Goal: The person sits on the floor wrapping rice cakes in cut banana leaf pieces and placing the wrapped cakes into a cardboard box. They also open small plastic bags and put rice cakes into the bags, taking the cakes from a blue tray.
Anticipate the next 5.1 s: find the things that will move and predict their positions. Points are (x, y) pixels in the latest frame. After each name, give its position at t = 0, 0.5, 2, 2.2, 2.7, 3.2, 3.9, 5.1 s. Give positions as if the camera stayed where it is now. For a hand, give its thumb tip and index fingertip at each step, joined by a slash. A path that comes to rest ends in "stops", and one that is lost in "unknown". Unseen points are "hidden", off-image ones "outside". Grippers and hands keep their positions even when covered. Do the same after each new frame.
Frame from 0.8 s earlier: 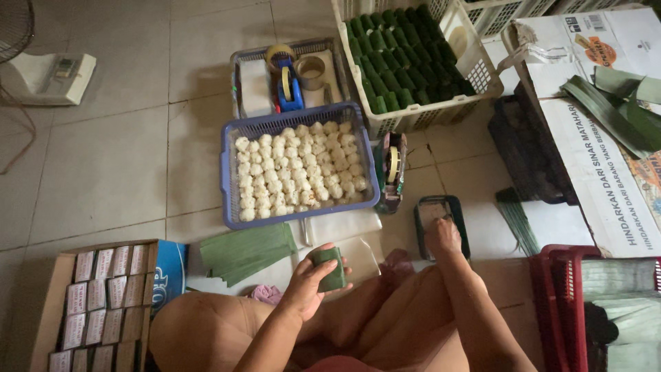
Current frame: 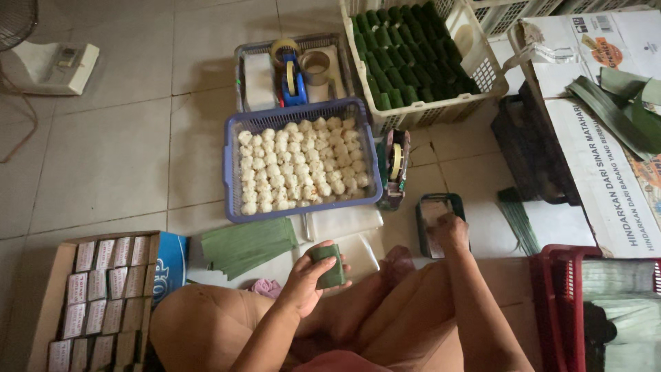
banana-leaf-wrapped rice cake: (327, 266) (322, 258) (312, 261) (329, 263) (339, 263) (339, 249) (333, 269) (157, 241)
small printed paper label: (438, 215) (443, 214) hidden hidden hidden hidden hidden (157, 236)
left hand: (332, 260)/(332, 244) (328, 253)/(323, 235) (311, 248)/(315, 244) (317, 253)/(321, 253) (326, 252)/(325, 252) (342, 260)/(336, 253) (344, 275)/(339, 265) (167, 240)/(158, 241)
right hand: (426, 224)/(437, 218) (444, 210)/(448, 207) (333, 257)/(327, 233) (405, 195)/(410, 188) (396, 192)/(396, 192) (385, 206)/(384, 206) (358, 268)/(351, 249) (324, 266)/(321, 244)

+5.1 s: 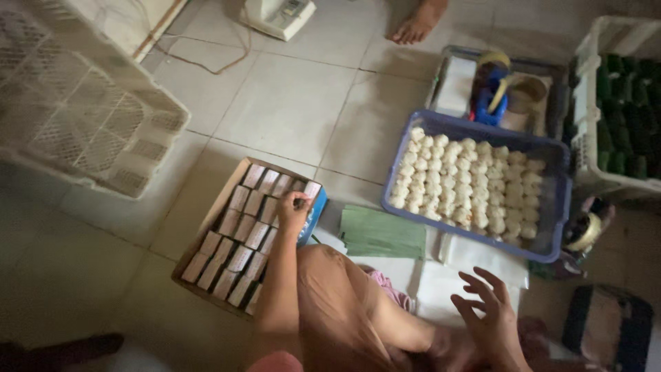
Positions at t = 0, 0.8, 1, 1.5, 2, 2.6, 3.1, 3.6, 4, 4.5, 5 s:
small clear plastic bag: hidden (442, 293) (435, 291) (395, 219) (423, 199) (437, 224) (422, 171) (396, 185) (389, 185) (441, 202) (484, 253)
white rice cake: hidden hidden hidden hidden hidden hidden hidden hidden hidden (445, 222) (468, 273)
left hand: (312, 195)/(306, 192) (418, 280)/(409, 276) (420, 279)/(412, 275) (390, 207)/(393, 206) (430, 192)/(425, 197) (423, 214)/(436, 204) (404, 135)/(405, 126) (411, 209)/(409, 213) (419, 211)/(413, 209) (442, 213)/(442, 209) (460, 268)/(461, 265)
right hand: (455, 298)/(463, 275) (486, 299)/(485, 293) (478, 297)/(478, 291) (473, 295)/(474, 289) (470, 296)/(470, 290) (470, 294)/(470, 288) (463, 292)/(463, 288) (467, 292)/(465, 287) (465, 297)/(464, 292) (478, 292)/(477, 284) (472, 283)/(476, 267)

